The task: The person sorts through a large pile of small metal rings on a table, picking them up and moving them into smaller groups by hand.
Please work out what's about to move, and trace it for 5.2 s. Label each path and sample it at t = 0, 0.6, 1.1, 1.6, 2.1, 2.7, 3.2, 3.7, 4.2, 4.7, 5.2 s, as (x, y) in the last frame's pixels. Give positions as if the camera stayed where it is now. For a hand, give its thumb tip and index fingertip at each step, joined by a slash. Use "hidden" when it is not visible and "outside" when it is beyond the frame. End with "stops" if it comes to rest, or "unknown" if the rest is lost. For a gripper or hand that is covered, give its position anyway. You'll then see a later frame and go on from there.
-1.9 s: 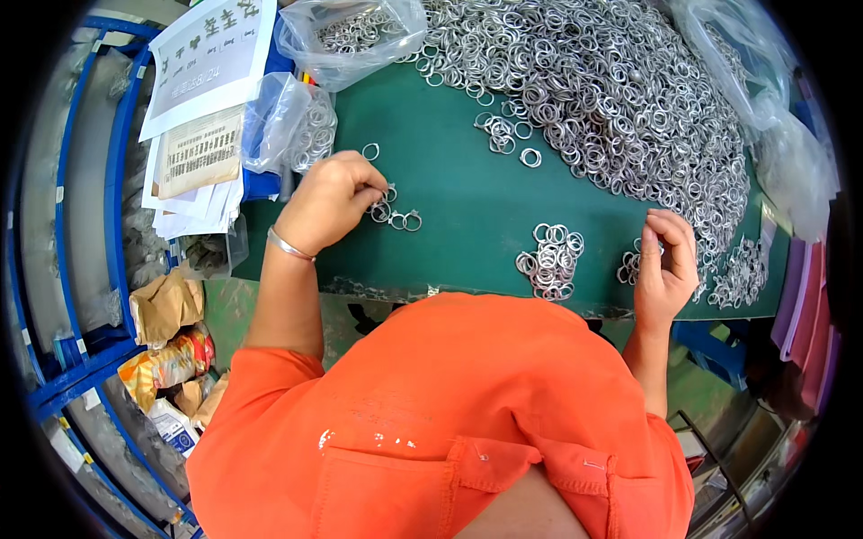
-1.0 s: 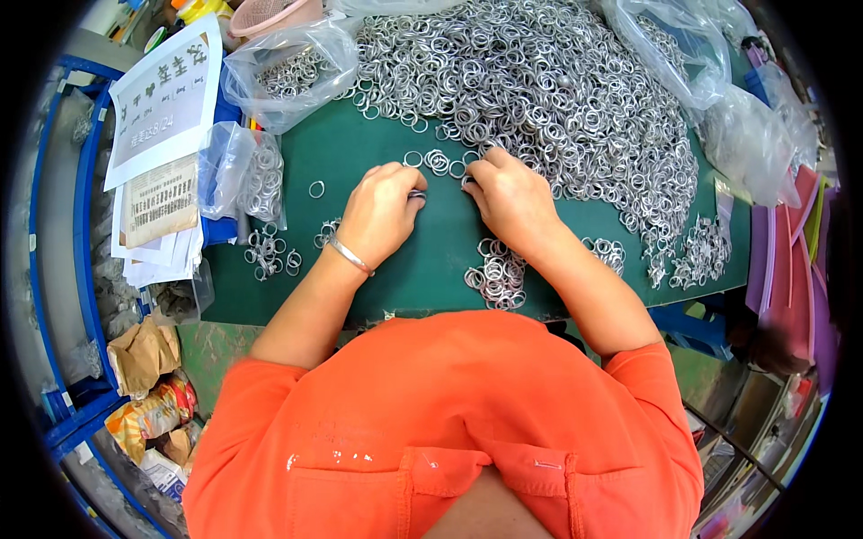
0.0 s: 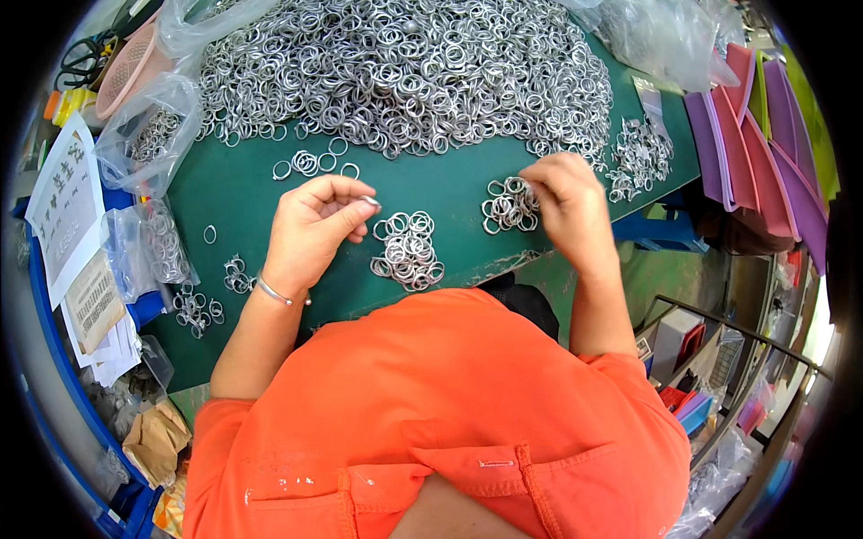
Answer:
silver metal ring: (369, 201) (414, 214) (510, 184) hidden hidden hidden hidden hidden hidden hidden hidden
silver metal ring: (349, 171) (349, 171) (355, 175) (395, 199) (401, 219) hidden hidden hidden hidden hidden hidden
silver metal ring: hidden hidden hidden (328, 165) (323, 154) (388, 184) (500, 179) hidden hidden hidden hidden
silver metal ring: hidden hidden hidden hidden hidden hidden (336, 159) (407, 204) (438, 212) (515, 182) hidden
silver metal ring: hidden hidden hidden hidden hidden hidden hidden (307, 203) (317, 205) (376, 212) (411, 216)
left hand: (367, 200)/(367, 191) (370, 207)/(370, 191) (346, 181)/(341, 168) (385, 207)/(376, 198) (335, 156)/(323, 140) (372, 192)/(372, 180) (330, 165)/(328, 163) (392, 214)/(387, 181) (324, 213)/(315, 196) (372, 219)/(363, 192) (319, 193)/(317, 160)
right hand: (535, 183)/(530, 175) (417, 218)/(416, 200) (522, 189)/(519, 180) (400, 211)/(399, 194) (431, 225)/(410, 216) (387, 194)/(390, 182) (507, 177)/(505, 166) (426, 202)/(426, 187) (436, 209)/(424, 203) (524, 183)/(520, 174) (413, 215)/(402, 208)

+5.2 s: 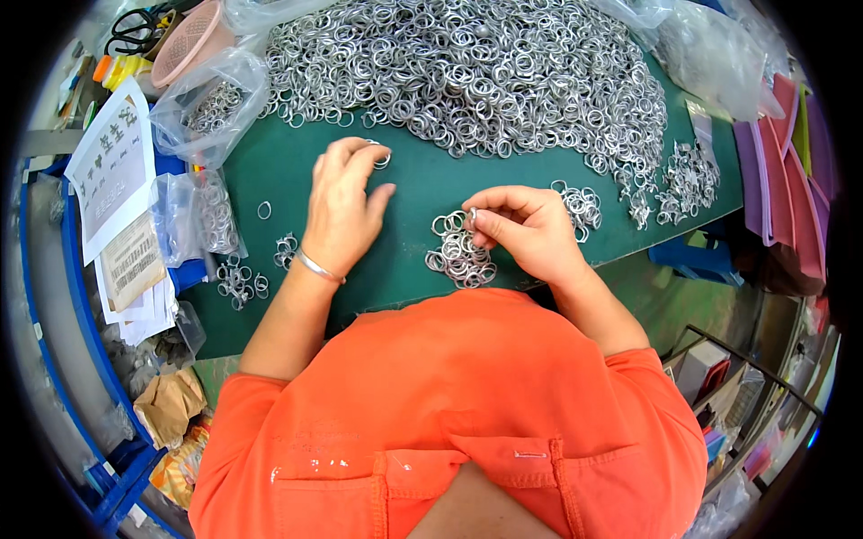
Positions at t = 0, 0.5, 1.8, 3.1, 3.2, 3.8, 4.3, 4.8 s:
silver metal ring: (472, 216) (565, 197) hidden hidden hidden hidden hidden hidden
silver metal ring: (382, 158) (394, 178) (458, 217) hidden hidden hidden hidden hidden
silver metal ring: hidden hidden (392, 173) (429, 196) hidden hidden hidden hidden
silver metal ring: hidden hidden hidden hidden (365, 186) (381, 188) (407, 193) hidden
silver metal ring: hidden hidden hidden hidden (400, 189) (399, 188) (417, 193) (445, 197)
left hand: (380, 183)/(383, 150) (384, 188)/(386, 179) (393, 191)/(389, 183) (417, 204)/(413, 193) (355, 159)/(350, 156) (380, 190)/(375, 184) (403, 201)/(399, 181) (343, 154)/(337, 129)
right hand: (473, 214)/(462, 206) (572, 199)/(568, 187) (468, 216)/(461, 206) (437, 199)/(434, 191) (445, 192)/(440, 182) (412, 187)/(409, 174) (420, 192)/(415, 181) (446, 196)/(437, 190)

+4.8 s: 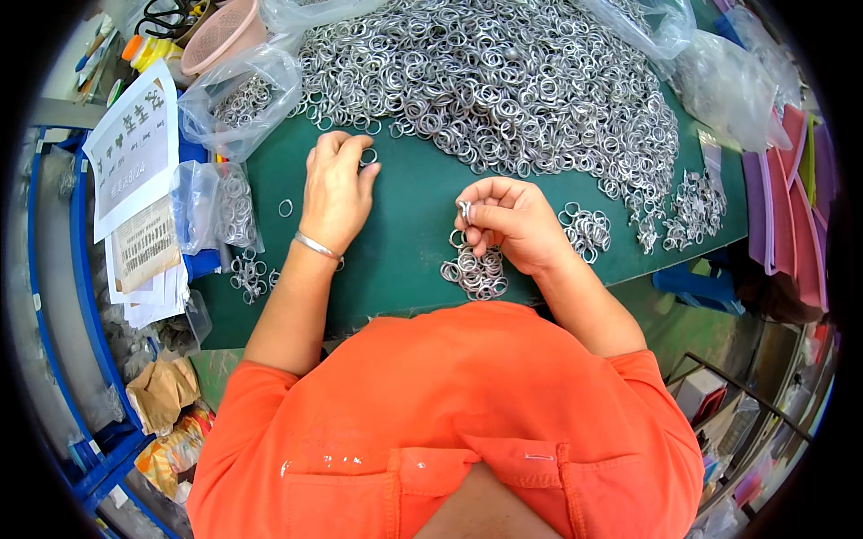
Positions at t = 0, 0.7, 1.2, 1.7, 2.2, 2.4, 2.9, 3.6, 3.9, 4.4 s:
silver metal ring: (467, 210) (601, 226) hidden hidden hidden hidden hidden hidden hidden hidden
silver metal ring: (368, 156) (450, 212) (491, 222) (599, 219) hidden hidden hidden hidden hidden hidden
silver metal ring: hidden hidden hidden hidden hidden hidden (456, 169) (480, 219) (454, 212) (459, 213)
left hand: (369, 160)/(365, 136) (442, 214)/(447, 195) (472, 225)/(478, 181) (443, 210)/(446, 199) (484, 297)/(493, 284) (467, 302)/(475, 287) (455, 172)/(456, 157) (481, 230)/(477, 208) (445, 216)/(444, 204) (451, 211)/(452, 186)
right hand: (466, 209)/(458, 203) (608, 228)/(604, 220) (491, 222)/(483, 211) (607, 227)/(604, 217) (523, 197)/(517, 176) (491, 202)/(473, 184) (515, 203)/(498, 183) (482, 222)/(484, 212) (504, 213)/(502, 199) (498, 204)/(495, 191)

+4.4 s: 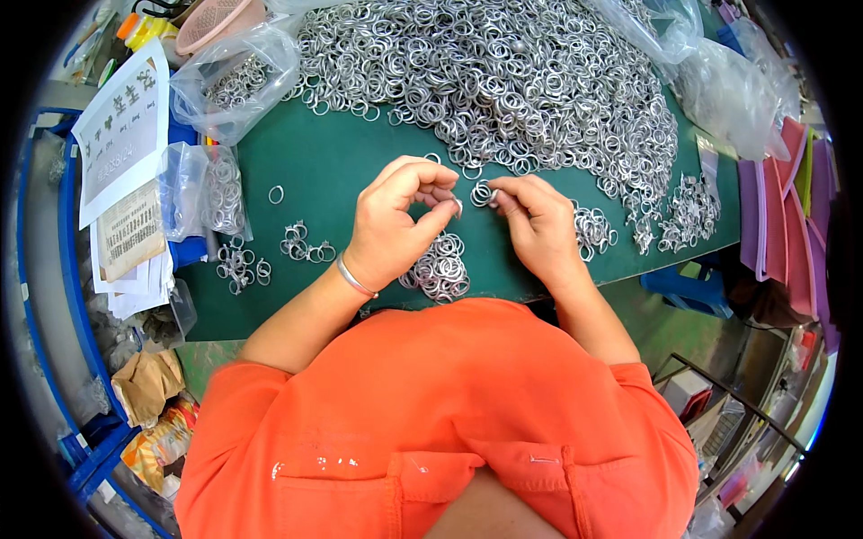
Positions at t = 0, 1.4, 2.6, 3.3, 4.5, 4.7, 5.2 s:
silver metal ring: (494, 197) (566, 201) hidden hidden hidden hidden hidden
silver metal ring: hidden (434, 217) (440, 237) hidden hidden hidden hidden
silver metal ring: hidden (482, 190) (482, 193) (493, 214) (439, 234) hidden hidden
silver metal ring: hidden hidden hidden hidden (493, 212) (483, 222) (440, 227)
left hand: (448, 204)/(451, 178) (427, 219)/(429, 209) (427, 231)/(438, 224) (485, 218)/(484, 207) (428, 247)/(430, 240) (467, 234)/(466, 221) (427, 230)/(429, 218)
right hand: (496, 199)/(494, 186) (572, 202)/(571, 194) (486, 194)/(489, 184) (499, 223)/(499, 215) (491, 213)/(487, 211) (483, 221)/(477, 221) (480, 210)/(483, 199)

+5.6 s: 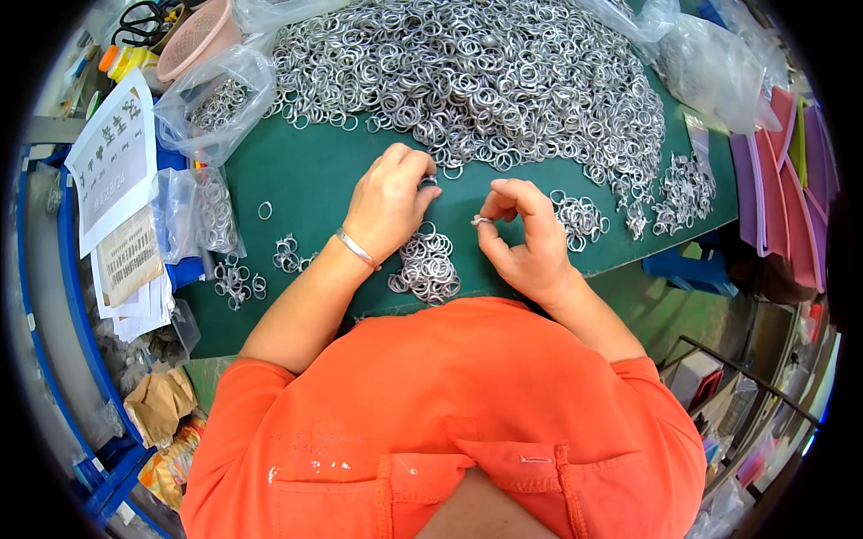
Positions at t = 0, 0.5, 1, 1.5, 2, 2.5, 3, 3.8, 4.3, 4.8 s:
silver metal ring: (481, 220) (541, 225) hidden hidden hidden hidden hidden hidden hidden hidden
silver metal ring: (427, 182) (443, 187) (434, 204) (425, 230) hidden hidden hidden hidden hidden hidden
silver metal ring: (412, 164) (412, 164) (412, 164) (412, 164) (437, 193) (148, 198) hidden hidden hidden hidden
silver metal ring: hidden hidden hidden hidden hidden (460, 187) (462, 191) (471, 188) (277, 118) hidden
left hand: (431, 188)/(429, 168) (438, 198)/(430, 162) (415, 200)/(413, 190) (395, 160)/(394, 142) (435, 198)/(432, 183) (150, 205)/(145, 201) (433, 195)/(436, 173) (458, 190)/(461, 168) (272, 122)/(271, 114) (433, 180)/(430, 162)
right hand: (481, 220)/(489, 184) (548, 222)/(538, 211) (460, 213)/(458, 199) (470, 214)/(468, 203) (463, 198)/(456, 174) (478, 193)/(480, 186) (469, 201)/(473, 185) (476, 192)/(473, 184) (484, 191)/(478, 185) (476, 180)/(481, 170)

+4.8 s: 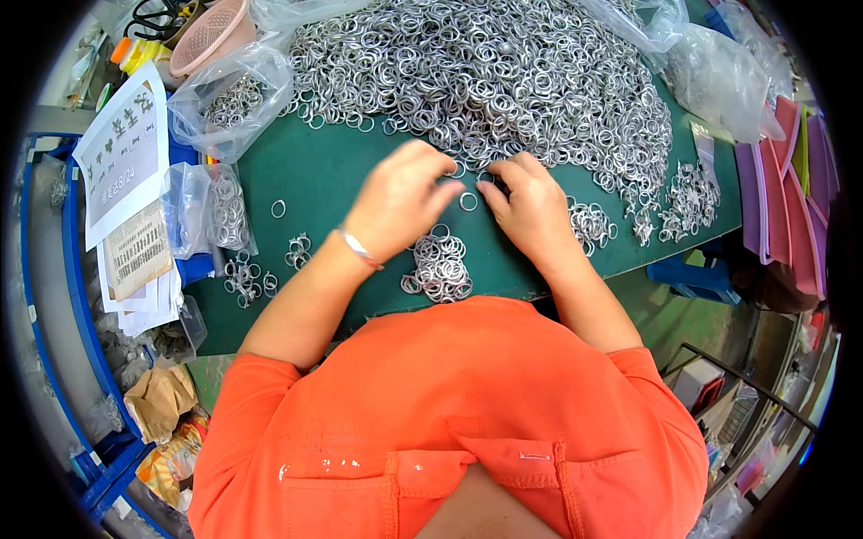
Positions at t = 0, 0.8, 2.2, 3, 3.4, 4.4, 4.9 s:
silver metal ring: (485, 178) (498, 201) (562, 215) hidden hidden hidden hidden
silver metal ring: hidden hidden (457, 176) (471, 192) (459, 192) hidden hidden
left hand: (447, 184)/(445, 166) (458, 202)/(459, 189) (443, 184)/(443, 174) (462, 206)/(466, 193) (440, 200)/(443, 187) (411, 147)/(410, 135) (452, 205)/(450, 191)
right hand: (489, 184)/(493, 175) (507, 210)/(504, 204) (571, 230)/(566, 219) (466, 203)/(467, 185) (474, 209)/(468, 191) (489, 195)/(486, 183) (474, 205)/(477, 197)

